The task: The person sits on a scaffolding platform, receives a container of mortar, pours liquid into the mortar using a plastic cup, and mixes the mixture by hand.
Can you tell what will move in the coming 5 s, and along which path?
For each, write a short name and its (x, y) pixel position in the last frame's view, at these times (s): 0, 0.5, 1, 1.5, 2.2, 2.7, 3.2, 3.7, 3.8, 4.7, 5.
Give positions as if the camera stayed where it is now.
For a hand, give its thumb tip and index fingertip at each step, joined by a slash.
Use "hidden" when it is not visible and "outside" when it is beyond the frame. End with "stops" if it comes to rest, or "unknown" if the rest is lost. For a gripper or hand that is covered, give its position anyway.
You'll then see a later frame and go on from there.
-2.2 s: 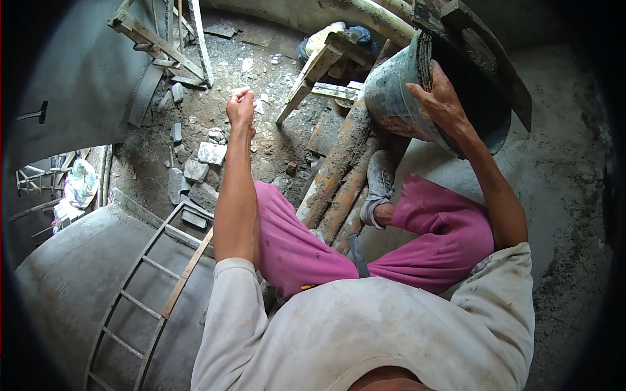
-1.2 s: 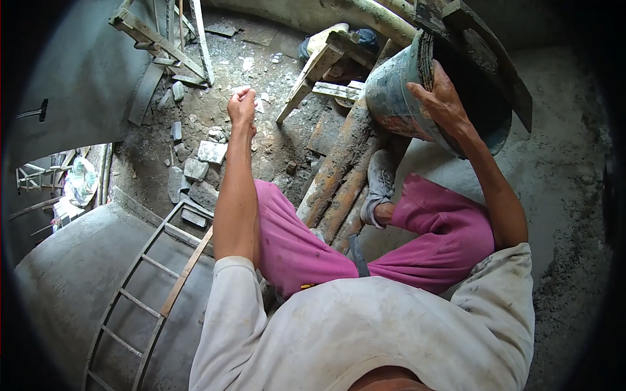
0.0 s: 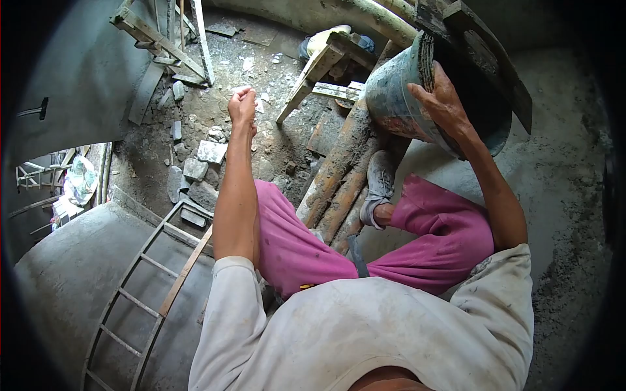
left hand: (254, 89)/(250, 89) (254, 89)/(251, 89) (254, 89)/(251, 90) (253, 89)/(249, 87) (253, 90)/(250, 89) (258, 89)/(256, 85) (183, 117)/(184, 116) (310, 317)/(320, 315) (311, 314)/(321, 312) (297, 302)/(306, 296) (294, 302)/(304, 296)

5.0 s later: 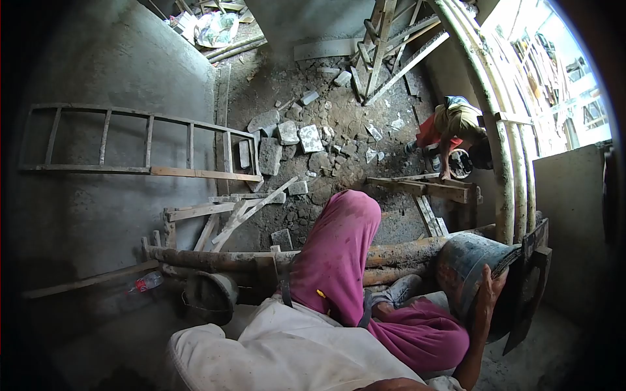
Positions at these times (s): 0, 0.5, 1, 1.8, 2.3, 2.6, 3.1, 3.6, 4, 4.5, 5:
small orange mortar pail with wire handle: (458, 163) (458, 163) (458, 163) (419, 202) (457, 274) (490, 326) (493, 308) (481, 297) (473, 294) (475, 294) (480, 304)
left hand: (262, 293)/(271, 297) (252, 279)/(261, 285) (382, 160)/(378, 158) (402, 182)/(400, 157) (426, 226)/(420, 201) (457, 276)/(455, 257) (453, 305)/(455, 294) (453, 306)/(455, 291) (450, 297)/(450, 278) (448, 292)/(447, 274) (449, 285)/(450, 269)
right hand: (488, 266)/(502, 257) (490, 265)/(500, 255) (489, 268)/(499, 260) (489, 267)/(499, 263) (489, 268)/(499, 267) (488, 267)/(499, 267) (489, 269)/(500, 268) (499, 261)/(501, 263) (481, 290)/(487, 279) (479, 286)/(479, 282) (497, 344)/(501, 339)

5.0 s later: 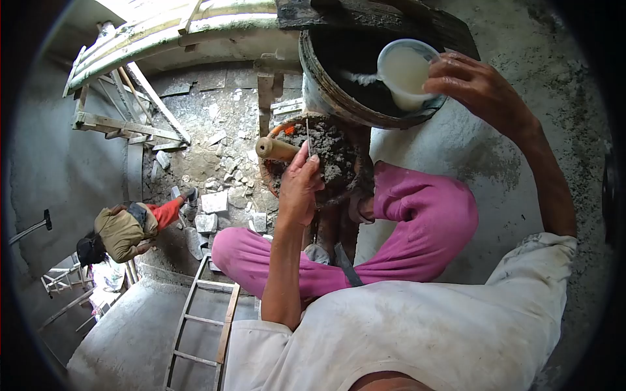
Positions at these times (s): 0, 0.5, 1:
translucent plastic cup: (408, 69) (391, 129) (372, 125)
right hand: (444, 94)/(435, 87) (424, 150)/(424, 147) (398, 151)/(398, 148)

